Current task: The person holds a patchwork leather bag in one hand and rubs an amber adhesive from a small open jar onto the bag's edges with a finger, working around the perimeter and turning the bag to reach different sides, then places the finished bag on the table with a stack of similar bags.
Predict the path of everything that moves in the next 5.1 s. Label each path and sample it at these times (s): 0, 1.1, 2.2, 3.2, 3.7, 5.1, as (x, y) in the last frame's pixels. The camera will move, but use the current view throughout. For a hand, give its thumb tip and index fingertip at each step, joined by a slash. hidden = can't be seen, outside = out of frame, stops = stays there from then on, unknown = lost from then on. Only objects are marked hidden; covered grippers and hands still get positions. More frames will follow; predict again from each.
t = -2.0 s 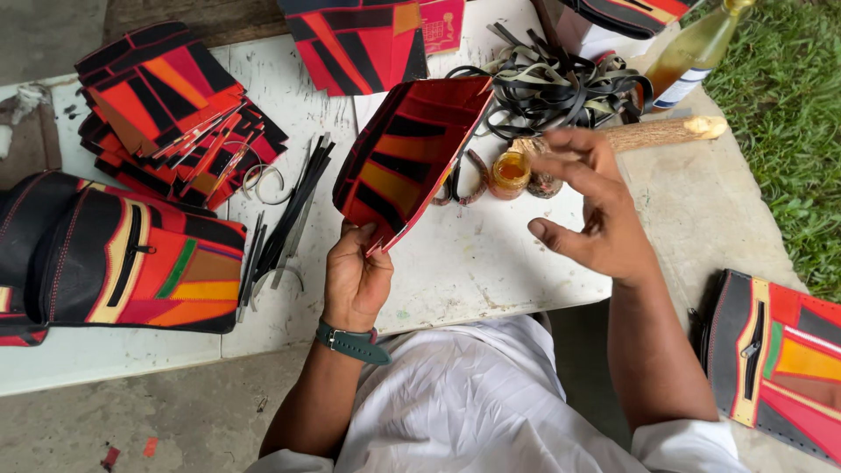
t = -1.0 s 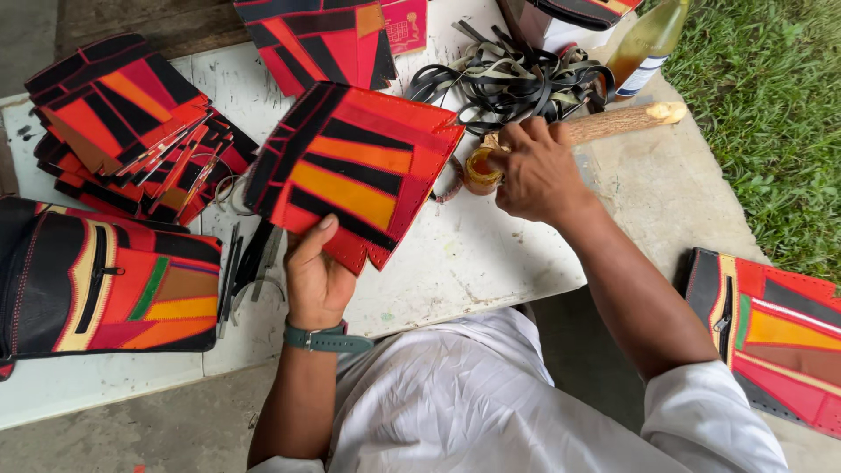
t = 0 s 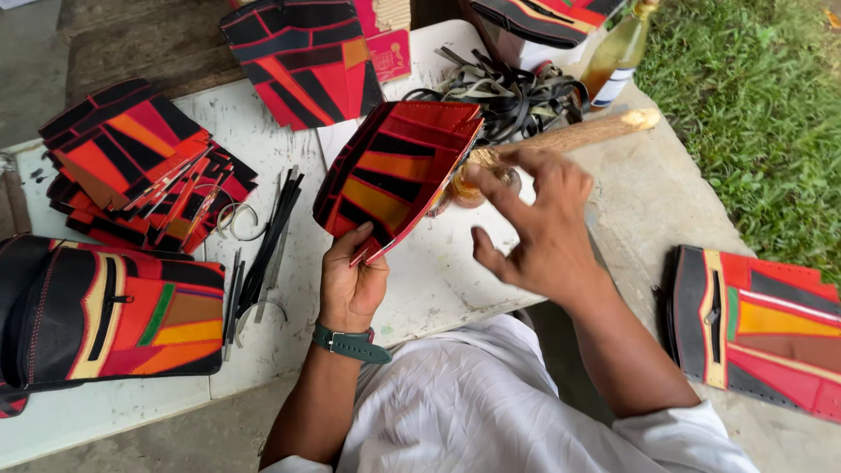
red, black and orange patchwork leather bag: (397, 173) (412, 107) hidden (365, 51) (344, 151) (393, 138)
left hand: (362, 227)/(356, 213) (377, 149)/(392, 142) (380, 112)/(406, 85) (329, 101)/(344, 74) (329, 220)/(323, 186) (369, 194)/(367, 176)
right hand: (474, 242)/(459, 181) (525, 192)/(545, 135) (514, 160)/(539, 124) (428, 178)/(420, 121) (485, 226)/(484, 184) (446, 237)/(432, 189)

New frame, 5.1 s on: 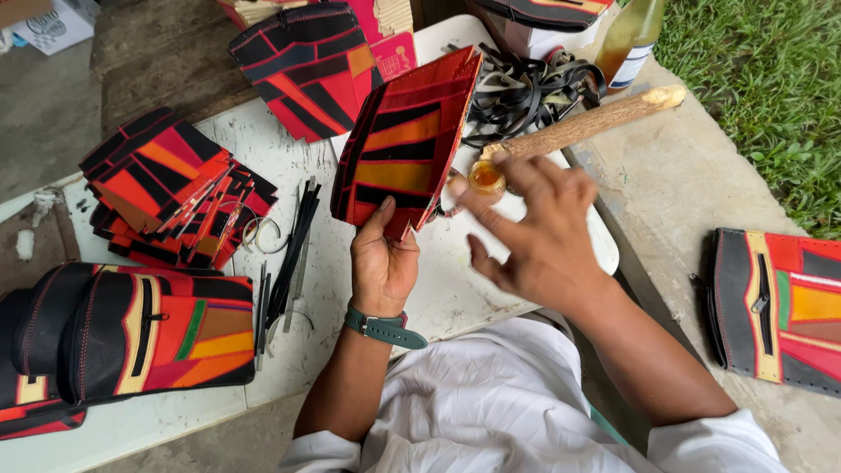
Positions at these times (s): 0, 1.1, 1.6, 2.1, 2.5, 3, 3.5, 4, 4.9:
red, black and orange patchwork leather bag: (405, 142) (417, 150) (416, 154) (413, 166) (392, 176) (410, 168) (408, 161) (404, 169) (412, 168)
left hand: (384, 200)/(381, 182) (391, 208)/(389, 196) (391, 207)/(392, 198) (387, 216)/(387, 203) (370, 226)/(367, 220) (385, 217)/(389, 212) (387, 215)/(387, 208) (380, 228)/(381, 218) (387, 220)/(389, 212)
right hand: (466, 237)/(449, 188) (495, 202)/(495, 170) (488, 216)/(465, 157) (500, 206)/(480, 160) (502, 201)/(493, 191) (467, 266)/(434, 206) (458, 283)/(420, 231) (464, 244)/(428, 206) (478, 230)/(449, 182)

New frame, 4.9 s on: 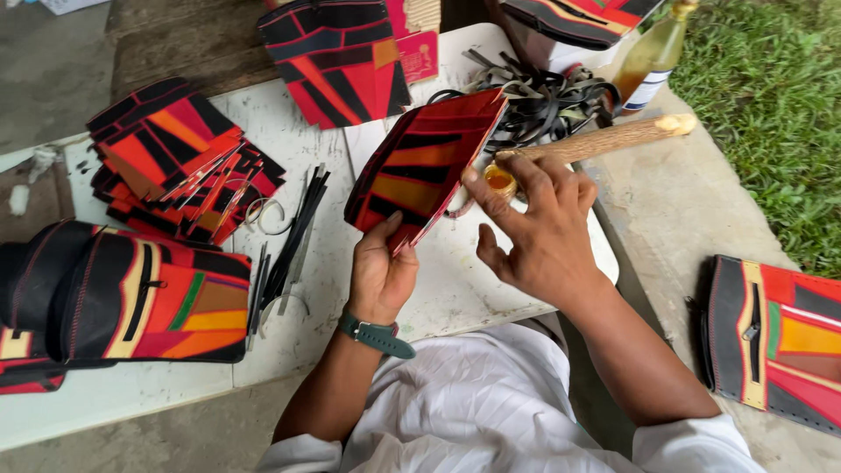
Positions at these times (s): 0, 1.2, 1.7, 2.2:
right hand: (485, 230)/(464, 179) (757, 181)/(766, 184) unknown

